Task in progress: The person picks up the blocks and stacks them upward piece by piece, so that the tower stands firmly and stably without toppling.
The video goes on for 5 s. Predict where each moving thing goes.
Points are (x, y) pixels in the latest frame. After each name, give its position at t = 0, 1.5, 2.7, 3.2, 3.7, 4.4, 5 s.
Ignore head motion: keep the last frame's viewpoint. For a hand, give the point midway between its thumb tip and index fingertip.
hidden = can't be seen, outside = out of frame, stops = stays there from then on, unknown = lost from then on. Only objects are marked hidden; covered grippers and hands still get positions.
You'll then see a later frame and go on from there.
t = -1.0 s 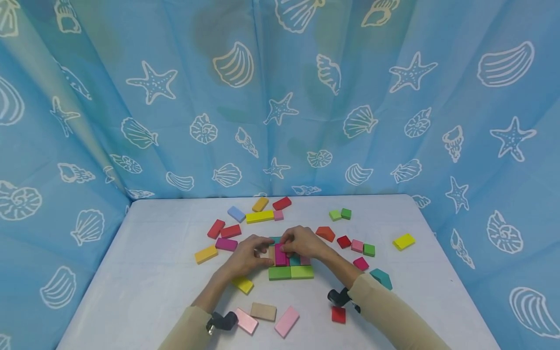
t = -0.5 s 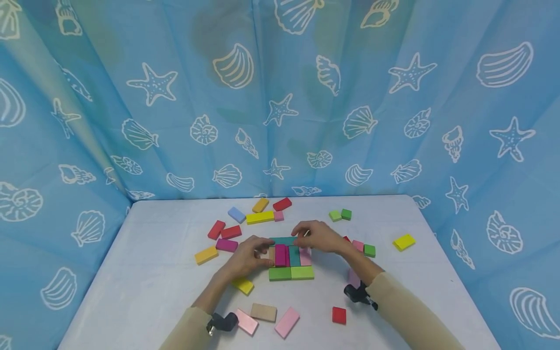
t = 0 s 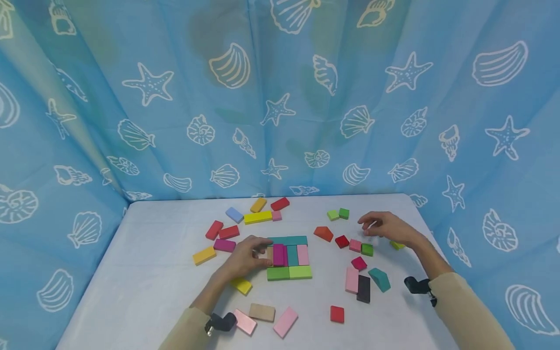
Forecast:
short yellow block: (397, 245) (355, 243) (300, 251) stops
right hand: (362, 227) (351, 236) (303, 240) (303, 242) (302, 240) (303, 241) (309, 248)

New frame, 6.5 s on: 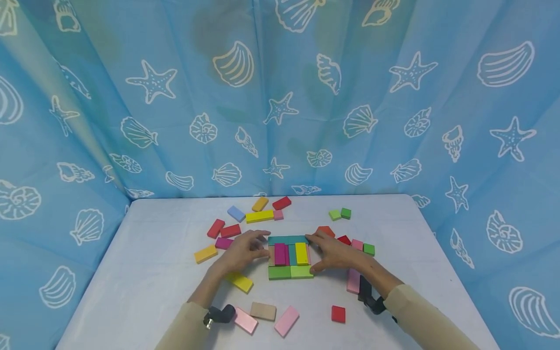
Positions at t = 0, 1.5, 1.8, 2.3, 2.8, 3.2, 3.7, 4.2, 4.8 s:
long yellow block: (259, 216) (279, 233) (286, 242) (288, 246) stops
left hand: (274, 240) (272, 232) (279, 241) (282, 244) (284, 244) (281, 243) (253, 237) (225, 241) (233, 265)

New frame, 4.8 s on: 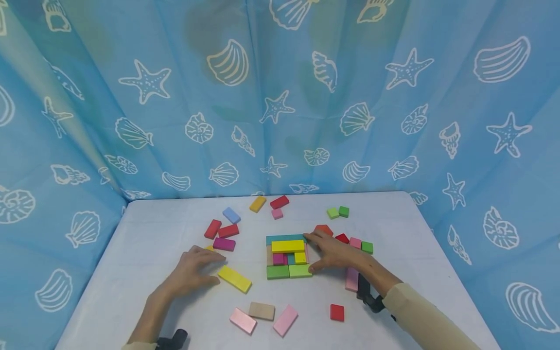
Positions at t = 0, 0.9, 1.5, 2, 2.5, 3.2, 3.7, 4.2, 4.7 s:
long yellow block: (235, 279) (267, 259) (279, 258) (282, 257) (283, 257) (287, 256) (288, 256) stops
left hand: (231, 265) (261, 255) (274, 254) (276, 253) (276, 254) (277, 252) (278, 255) (279, 255) (258, 239)

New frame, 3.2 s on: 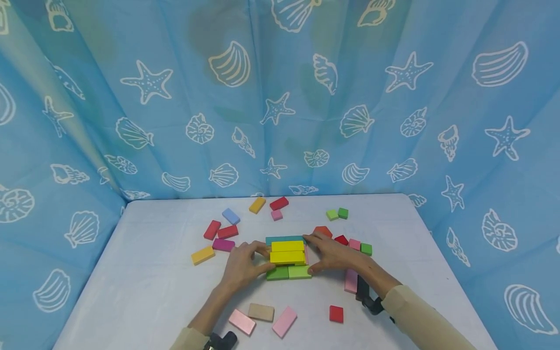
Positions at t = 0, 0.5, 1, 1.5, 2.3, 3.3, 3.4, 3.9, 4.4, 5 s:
magenta rectangular block: (223, 245) (223, 245) (223, 245) (223, 245) (224, 247) (273, 249) (278, 249) (283, 251) stops
left hand: (277, 254) (277, 256) (278, 256) (258, 240) (235, 240) (279, 235) (283, 236) (288, 237) stops

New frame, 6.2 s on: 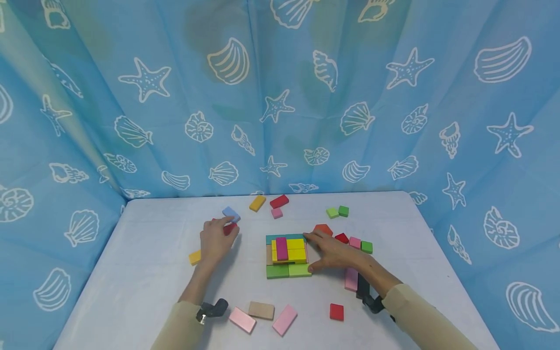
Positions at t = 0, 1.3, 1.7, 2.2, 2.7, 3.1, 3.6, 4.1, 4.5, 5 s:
red rectangular block: (229, 228) (290, 237) (295, 243) stops
left hand: (243, 221) (297, 224) (300, 230) (299, 237) stops

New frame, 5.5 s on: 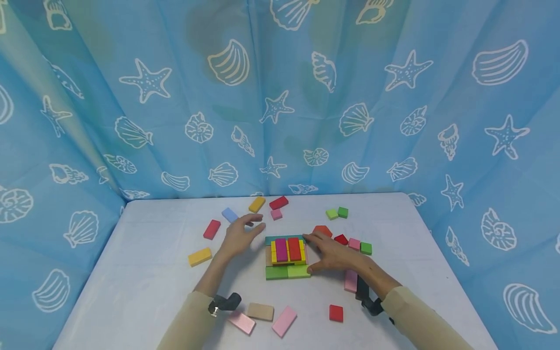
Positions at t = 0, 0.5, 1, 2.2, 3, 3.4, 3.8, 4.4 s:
light blue block: (229, 214) (230, 216) (236, 224) (283, 237) (287, 241) stops
left hand: (269, 219) (243, 211) (244, 220) (284, 237) (288, 240) (288, 240) (281, 238) (266, 293)

